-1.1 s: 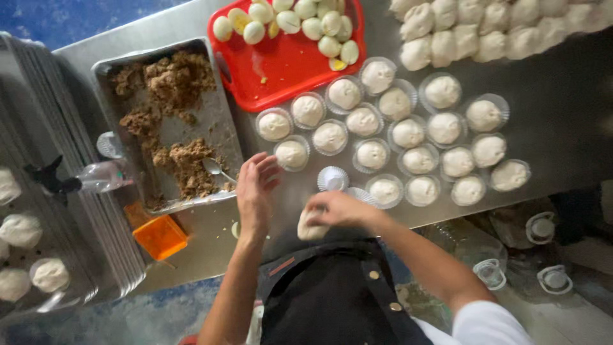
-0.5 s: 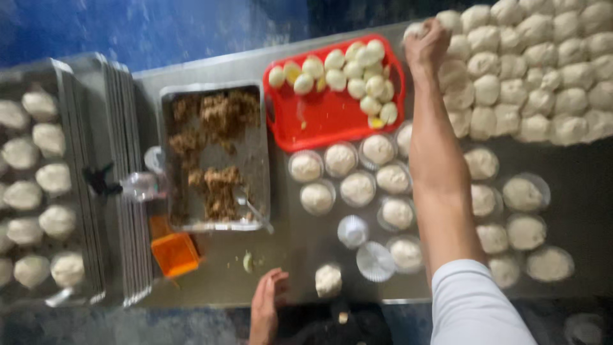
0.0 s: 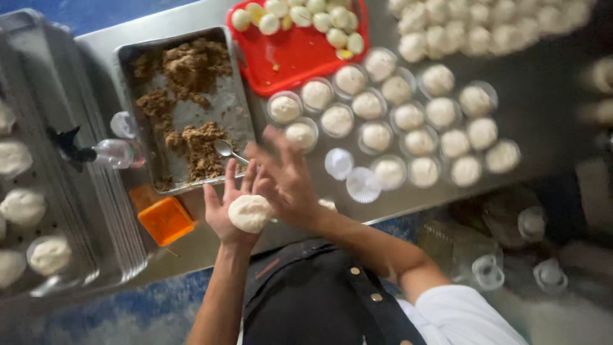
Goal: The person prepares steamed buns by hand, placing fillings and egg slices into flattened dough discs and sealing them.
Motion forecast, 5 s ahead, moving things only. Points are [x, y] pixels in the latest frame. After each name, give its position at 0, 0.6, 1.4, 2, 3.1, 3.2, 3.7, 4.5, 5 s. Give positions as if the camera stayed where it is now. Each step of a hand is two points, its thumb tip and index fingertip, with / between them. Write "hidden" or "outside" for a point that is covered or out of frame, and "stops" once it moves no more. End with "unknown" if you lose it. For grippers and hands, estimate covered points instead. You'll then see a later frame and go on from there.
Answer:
white dough piece: [250, 213] [169, 283] [200, 229] [192, 200] [174, 183] [180, 196] [190, 231] [189, 231] [166, 258]
metal spoon: [231, 152] [231, 152] [193, 129] [201, 167] [202, 153] [214, 160] [208, 171] stops
boiled egg slice: [246, 212] [246, 212] [246, 212] [246, 212] [246, 212] [246, 212] [249, 217] [191, 229] [185, 246]
left hand: [205, 184]/[236, 156] [124, 241]/[166, 202] [193, 225]/[203, 217] [182, 197]/[191, 189] [168, 182]/[170, 169] [176, 198]/[177, 183] [187, 230]/[194, 217] [189, 235]/[194, 216] [173, 258]/[183, 229]
right hand: [252, 202]/[245, 173] [178, 273]/[168, 254] [199, 140]/[201, 134] [214, 164]/[206, 163] [223, 166]/[215, 156] [233, 165]/[226, 155] [254, 222]/[242, 217] [190, 249]/[184, 240] [169, 252]/[153, 245]

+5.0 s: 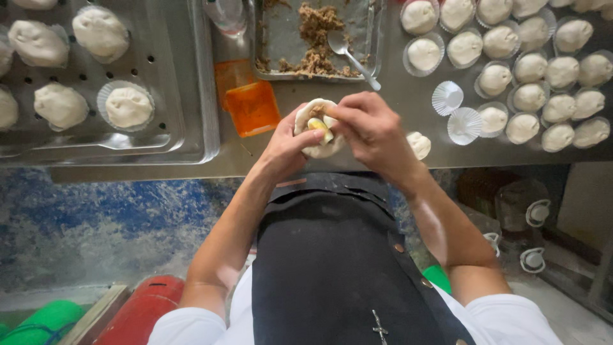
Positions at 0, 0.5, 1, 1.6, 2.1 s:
white dough piece: [319, 128] [287, 92] [310, 104] [322, 115] [315, 100]
boiled egg slice: [319, 127] [293, 91] hidden hidden hidden
left hand: [320, 133]/[324, 107] [290, 100]/[286, 71] [316, 106]/[320, 84] [322, 120]/[336, 93] [300, 97]/[311, 80]
right hand: [343, 118]/[337, 103] [330, 82]/[327, 60] [329, 102]/[331, 89] [329, 116]/[326, 103] [329, 111]/[332, 93]

